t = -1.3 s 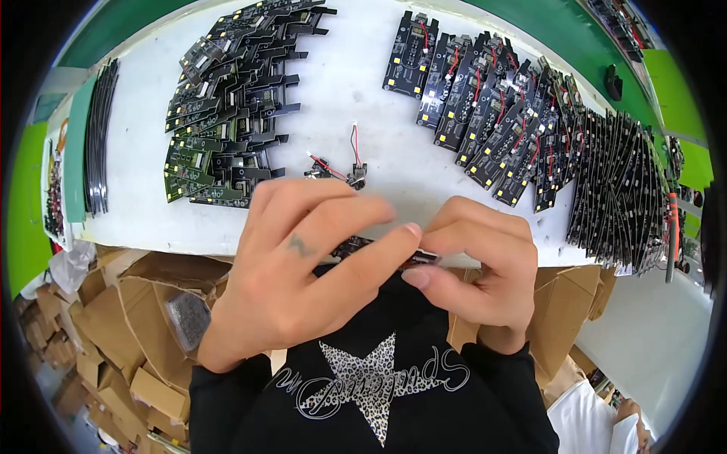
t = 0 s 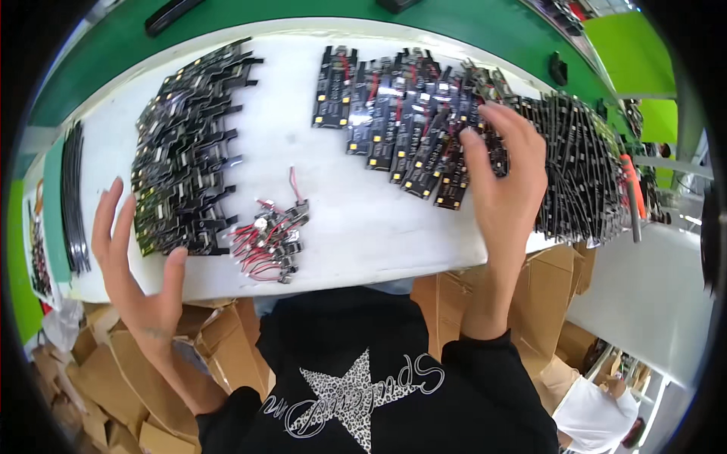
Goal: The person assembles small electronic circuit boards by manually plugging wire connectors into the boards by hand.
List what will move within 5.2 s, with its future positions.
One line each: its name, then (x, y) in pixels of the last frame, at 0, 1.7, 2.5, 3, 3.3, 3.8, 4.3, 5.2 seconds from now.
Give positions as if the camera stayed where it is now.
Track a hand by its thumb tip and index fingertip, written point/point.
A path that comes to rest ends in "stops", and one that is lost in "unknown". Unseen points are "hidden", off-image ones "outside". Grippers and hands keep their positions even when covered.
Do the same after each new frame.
black circuit board: (457, 170) (357, 254) (141, 218) hidden hidden hidden hidden hidden
black circuit board: (429, 159) (429, 159) (429, 159) (429, 159) (437, 164) (401, 223) (356, 261) (121, 234)
red wire connector: hidden (394, 262) (325, 200) hidden hidden hidden hidden hidden
red wire connector: hidden hidden hidden hidden hidden (436, 237) (395, 270) (311, 219)
left hand: (171, 249)/(132, 192) (309, 266)/(367, 216) (139, 242)/(139, 171) (149, 258)/(113, 183) (236, 253)/(231, 186) (379, 239)/(410, 176) (324, 269)/(374, 226) (160, 240)/(112, 171)
right hand: (465, 139)/(482, 114) (382, 271)/(392, 256) (356, 207)/(355, 192) (429, 144)/(441, 115) (444, 149)/(467, 117) (388, 262)/(436, 235) (382, 280)/(397, 264) (328, 223)/(327, 206)

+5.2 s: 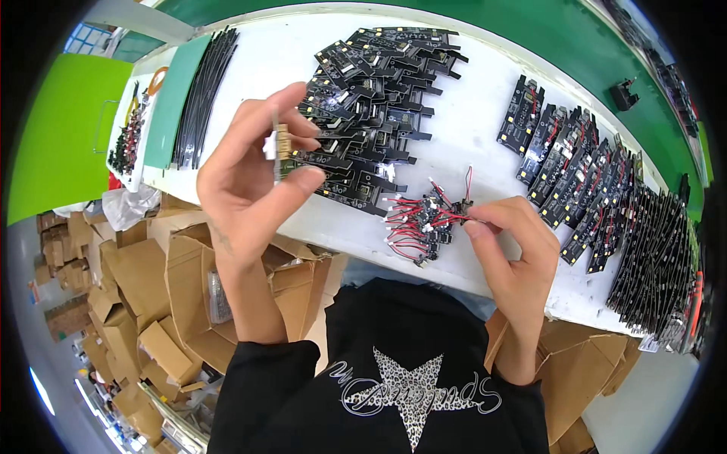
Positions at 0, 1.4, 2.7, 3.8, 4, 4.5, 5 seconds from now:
black circuit board: hidden (581, 224) (485, 256) (458, 320) (446, 313) (406, 259) (444, 278)
black circuit board: hidden (586, 250) (482, 275) hidden hidden hidden (429, 219)
red wire connector: hidden hidden (496, 252) (468, 312) (454, 306) (412, 254) (465, 290)
left hand: (311, 172)/(293, 83) (502, 317)/(542, 283) (479, 288)/(514, 238) (453, 323)/(484, 273) (442, 331)/(476, 275) (384, 258)/(414, 207) (388, 250)/(449, 224)
right hand: (469, 226)/(477, 212) (567, 242)/(593, 230) (529, 281)/(542, 258) (471, 318)/(486, 312) (467, 330)/(479, 321) (484, 230)/(485, 210) (477, 293)/(469, 294)

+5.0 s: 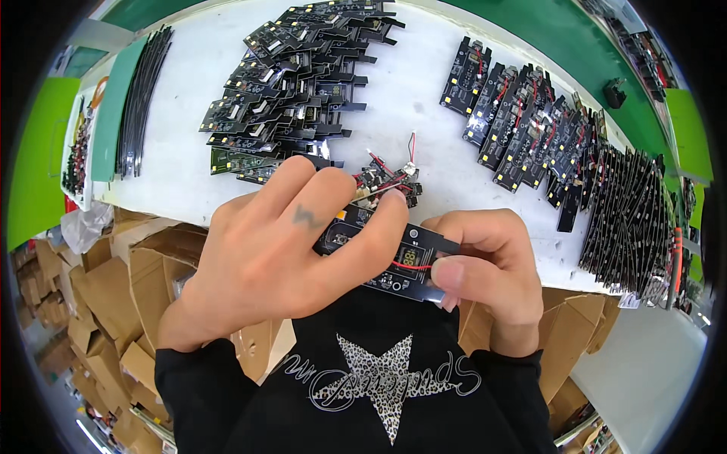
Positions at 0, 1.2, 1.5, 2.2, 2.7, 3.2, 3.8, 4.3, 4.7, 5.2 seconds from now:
black circuit board: (392, 257) (224, 172) (234, 116) hidden hidden hidden hidden hidden hidden hidden
black circuit board: (369, 195) (186, 150) (211, 66) hidden hidden hidden hidden hidden hidden hidden
black circuit board: hidden hidden hidden hidden hidden (601, 151) (577, 178) (497, 199) (441, 229) (416, 251)
black circuit board: hidden hidden hidden hidden hidden hidden (516, 225) (405, 210) (343, 204) (319, 206)
red wire connector: hidden hidden hidden hidden hidden hidden hidden (538, 206) (479, 249) (446, 290)
red wire connector: hidden hidden hidden hidden hidden hidden hidden (410, 201) (345, 205) (319, 206)
left hand: (331, 233)/(389, 198) (265, 189)/(226, 104) (254, 145)/(238, 43) (259, 111)/(269, 36) (450, 304)/(488, 281) (465, 316)/(502, 299) (513, 238)/(540, 146) (444, 233)/(442, 157) (395, 229)/(396, 163) (366, 242)/(370, 177)
right hand: (430, 269)/(422, 272) (427, 203)/(428, 175) (477, 190)/(475, 170) (581, 191)/(589, 180) (584, 139)/(606, 126) (595, 140)/(609, 125) (545, 192)/(612, 136) (548, 199)/(549, 193) (491, 256)/(498, 250) (461, 284)/(470, 280)

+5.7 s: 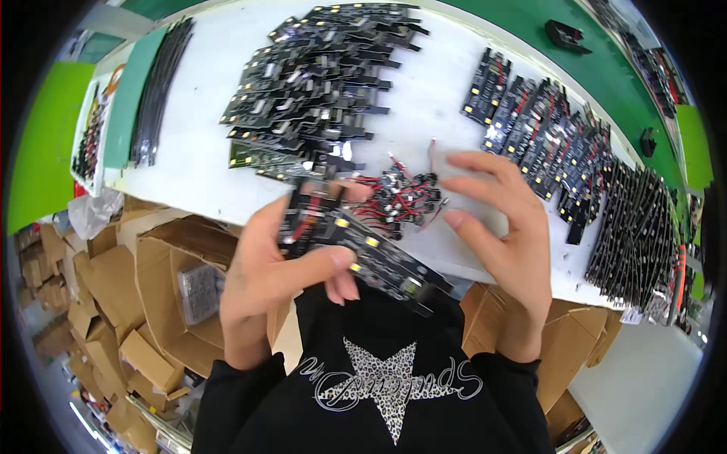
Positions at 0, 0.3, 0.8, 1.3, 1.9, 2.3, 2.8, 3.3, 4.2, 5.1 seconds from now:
black circuit board: (384, 263) (404, 305) (400, 339) (390, 347) (404, 276) (331, 214) (299, 17) hidden hidden hidden
black circuit board: (307, 219) (369, 264) (391, 295) (375, 285) (312, 221) (318, 204) (290, 7) hidden hidden hidden
black circuit board: hidden hidden hidden hidden hidden hidden hidden hidden (585, 163) (542, 210)
black circuit board: hidden hidden hidden hidden hidden hidden hidden hidden (573, 188) (466, 209)
red wire connector: (307, 221) (377, 266) (401, 302) (455, 230) hidden hidden hidden hidden hidden hidden
left hand: (350, 252)/(357, 195) (389, 299)/(407, 265) (388, 332)/(406, 316) (378, 335)/(409, 310) (321, 208)/(367, 186) (339, 232)/(348, 170) (293, 39)/(307, 18) (280, 27)/(330, 3) (456, 270)/(495, 248) (511, 235)/(527, 206)
right hand: (461, 213)/(454, 182) (427, 265)/(419, 236) (427, 294)/(437, 285) (459, 236)/(450, 227) (451, 283)/(420, 249) (455, 215)/(453, 161) (527, 200)/(530, 170) (594, 195)/(598, 180) (586, 141)/(619, 120) (553, 188)/(574, 139)

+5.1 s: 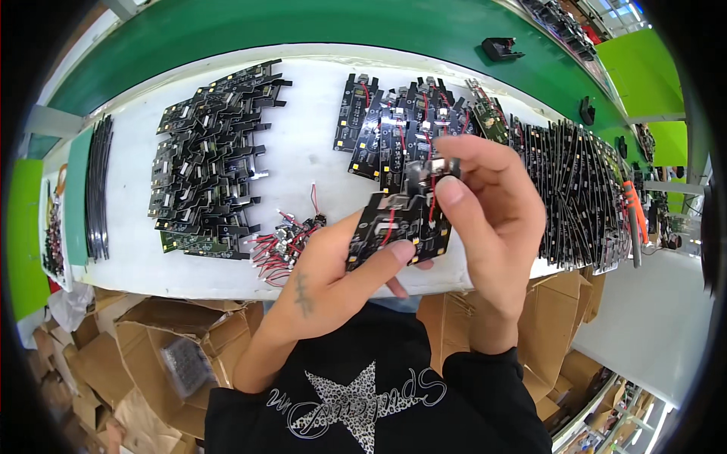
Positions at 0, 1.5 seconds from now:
black circuit board: (429, 216) (323, 309)
black circuit board: (382, 230) (270, 267)
red wire connector: (433, 199) (380, 210)
left hand: (407, 248)/(423, 213) (290, 322)/(300, 297)
right hand: (429, 192)/(442, 134) (395, 232)/(389, 222)

